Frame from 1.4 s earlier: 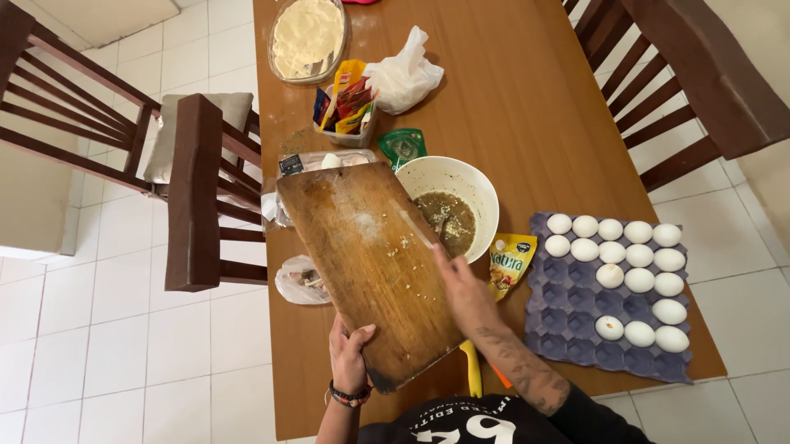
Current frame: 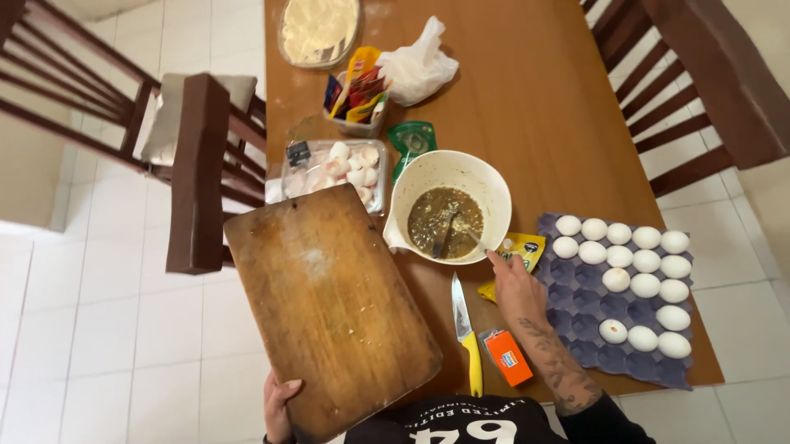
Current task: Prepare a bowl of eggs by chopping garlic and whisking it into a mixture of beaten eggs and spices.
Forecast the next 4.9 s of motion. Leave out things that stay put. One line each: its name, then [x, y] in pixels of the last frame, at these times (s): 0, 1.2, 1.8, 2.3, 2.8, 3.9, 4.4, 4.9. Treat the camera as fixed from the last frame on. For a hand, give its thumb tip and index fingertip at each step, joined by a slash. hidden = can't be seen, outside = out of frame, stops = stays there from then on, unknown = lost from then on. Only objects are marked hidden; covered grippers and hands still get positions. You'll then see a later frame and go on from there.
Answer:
wooden cutting board: [331, 311] [324, 342] [348, 342] stops
small dark-handled knife: [479, 243] [386, 305] [434, 275] [469, 251] [467, 255] [459, 253] [468, 248] [442, 324]
left hand: [293, 387]/[297, 358] [367, 407]/[355, 385] [392, 391]/[401, 393] [419, 315]/[424, 283] [427, 253]/[439, 230] [391, 222]/[428, 207] [437, 259]/[452, 220] [391, 222]/[389, 223]
right hand: [499, 273]/[491, 253] [411, 331]/[413, 318] [450, 307]/[453, 288] [486, 283]/[489, 270] [478, 282]/[483, 273] [472, 281]/[472, 278] [484, 277]/[477, 278] [473, 343]/[476, 348]

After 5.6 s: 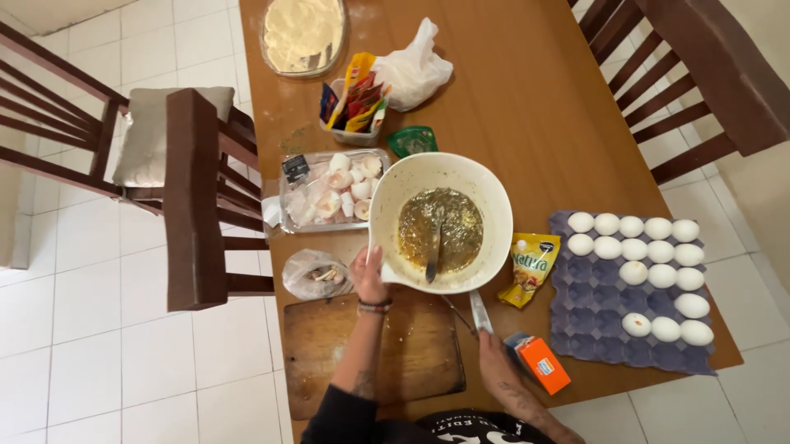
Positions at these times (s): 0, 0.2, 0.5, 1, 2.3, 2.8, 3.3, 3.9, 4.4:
white mixing bowl: [441, 223] [406, 265] [372, 314] [334, 355] [340, 380] [361, 349] [351, 373] [340, 382] [343, 383]
metal fork: [434, 250] [434, 250] [434, 250] [375, 330] [389, 367] [376, 362] [381, 339] [383, 347] [392, 363]
left hand: [376, 248]/[384, 257] [342, 292]/[354, 295] [323, 337]/[331, 353] [312, 364]/[312, 390] [322, 375]/[316, 391] [332, 355]/[334, 352] [318, 349]/[319, 370] [314, 355]/[308, 378] [316, 356]/[312, 377]
right hand: [480, 350]/[476, 332] [487, 349]/[487, 330] [461, 336]/[453, 322] [372, 344]/[388, 351] [413, 389]/[412, 389] [386, 373]/[380, 363] [392, 351]/[388, 345] [396, 362]/[390, 358] [405, 367]/[410, 370]

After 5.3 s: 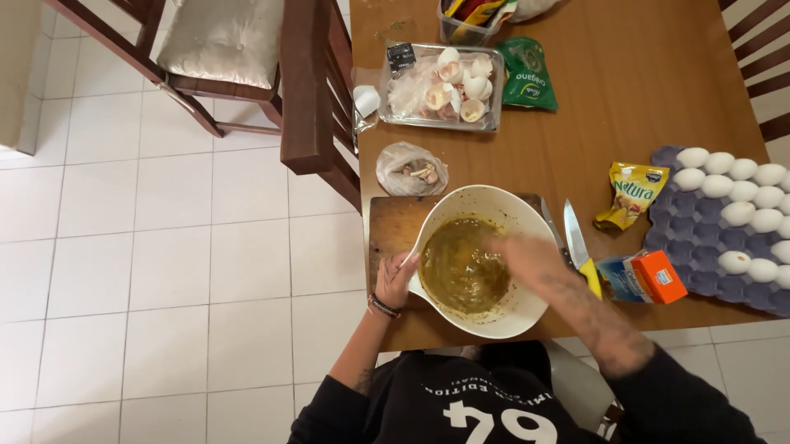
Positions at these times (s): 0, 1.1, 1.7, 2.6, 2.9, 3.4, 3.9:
metal fork: [486, 244] [501, 217] [520, 284] [505, 311] [528, 262] [482, 298] [507, 250]
right hand: [505, 254]/[487, 258] [537, 214]/[519, 211] [563, 278]/[542, 285] [546, 341]/[523, 314] [564, 289]/[542, 269] [498, 312]/[484, 297] [542, 275]/[529, 262]

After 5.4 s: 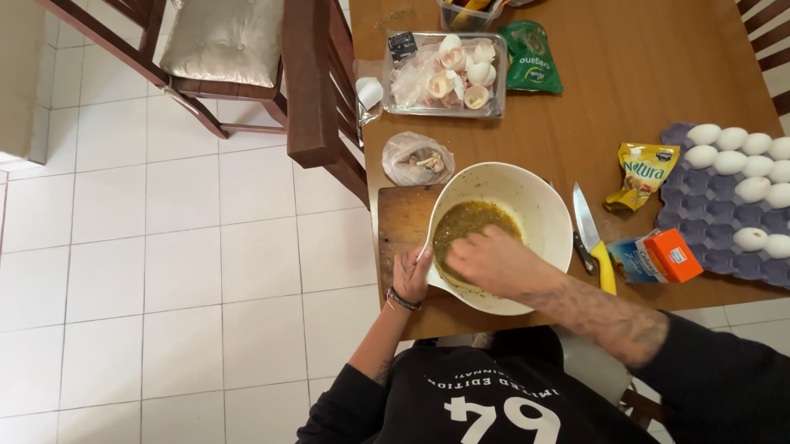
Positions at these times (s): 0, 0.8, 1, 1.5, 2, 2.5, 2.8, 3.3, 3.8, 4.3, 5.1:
metal fork: hidden hidden hidden hidden [478, 256] [502, 272] [463, 293] [477, 289] [463, 289] [477, 285] [473, 286]
left hand: [431, 249]/[426, 268] [432, 248]/[426, 268] [432, 249]/[426, 268] [416, 246]/[424, 258] [418, 254]/[421, 272] [412, 258]/[414, 275] stops
right hand: [467, 259]/[464, 258] [484, 202]/[480, 204] [476, 251]/[482, 256] [485, 269]/[487, 269] [497, 266]/[492, 259] [513, 295]/[510, 268] [470, 319]/[481, 314] [483, 309]/[493, 303] [471, 309]/[479, 310] [485, 297]/[486, 301] [489, 301]/[493, 304]

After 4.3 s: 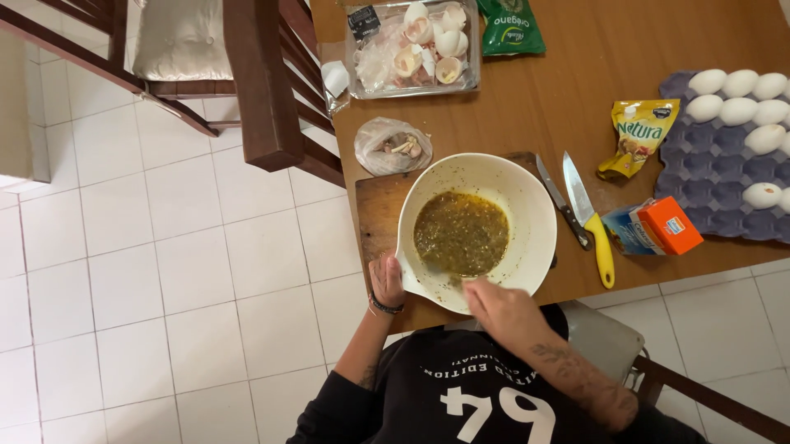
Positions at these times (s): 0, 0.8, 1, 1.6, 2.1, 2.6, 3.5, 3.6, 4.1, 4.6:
metal fork: [459, 280] [455, 281] [464, 289] [485, 291] [481, 303] [491, 309] [511, 248] [514, 257] [499, 287] [504, 263]
left hand: [390, 260]/[404, 265] [388, 261]/[401, 269] [392, 259]/[403, 268] [391, 261]/[404, 265] [390, 258]/[398, 271] [390, 259]/[403, 264] [391, 263]/[399, 274] [401, 265]/[408, 277] [410, 263]/[416, 272] [407, 262]/[419, 271]
right hand: [468, 292]/[471, 294] [472, 296]/[477, 298] [486, 309]/[482, 298] [517, 318]/[515, 301] [511, 338]/[508, 316] [541, 332]/[529, 312] [543, 267]/[527, 255] [538, 274]/[528, 263] [503, 298]/[496, 284] [510, 278]/[509, 266]

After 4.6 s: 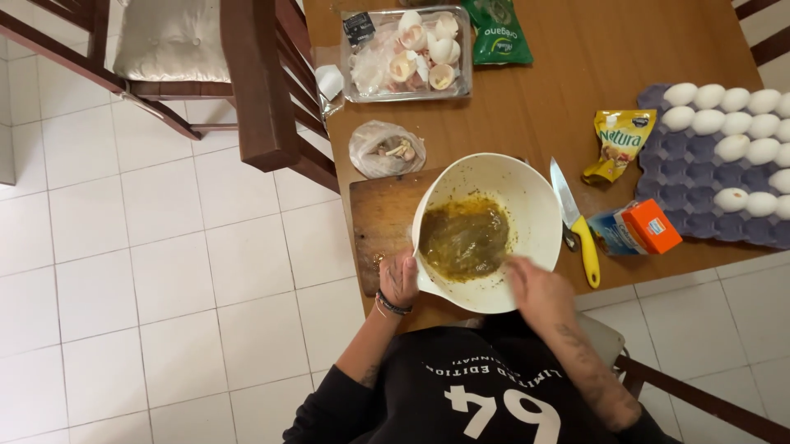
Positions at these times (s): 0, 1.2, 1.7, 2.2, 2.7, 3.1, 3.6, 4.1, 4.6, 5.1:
metal fork: [501, 259] [511, 240] [506, 269] [493, 272] [484, 268] [483, 267] [527, 250] [507, 269] [493, 270] [535, 252]
left hand: [407, 256]/[418, 266] [404, 254]/[414, 259] [407, 260]/[414, 265] [426, 272]/[423, 279] [424, 271]/[421, 278] [421, 270]/[421, 276] [416, 268]/[415, 277] stops
right hand: [507, 273]/[505, 261] [539, 271]/[533, 253] [529, 283]/[524, 275] [505, 283]/[497, 270] [502, 284]/[493, 271] [505, 283]/[497, 270] [543, 270]/[539, 254] [523, 281]/[515, 269] [525, 287]/[514, 276] [549, 273]/[544, 254]

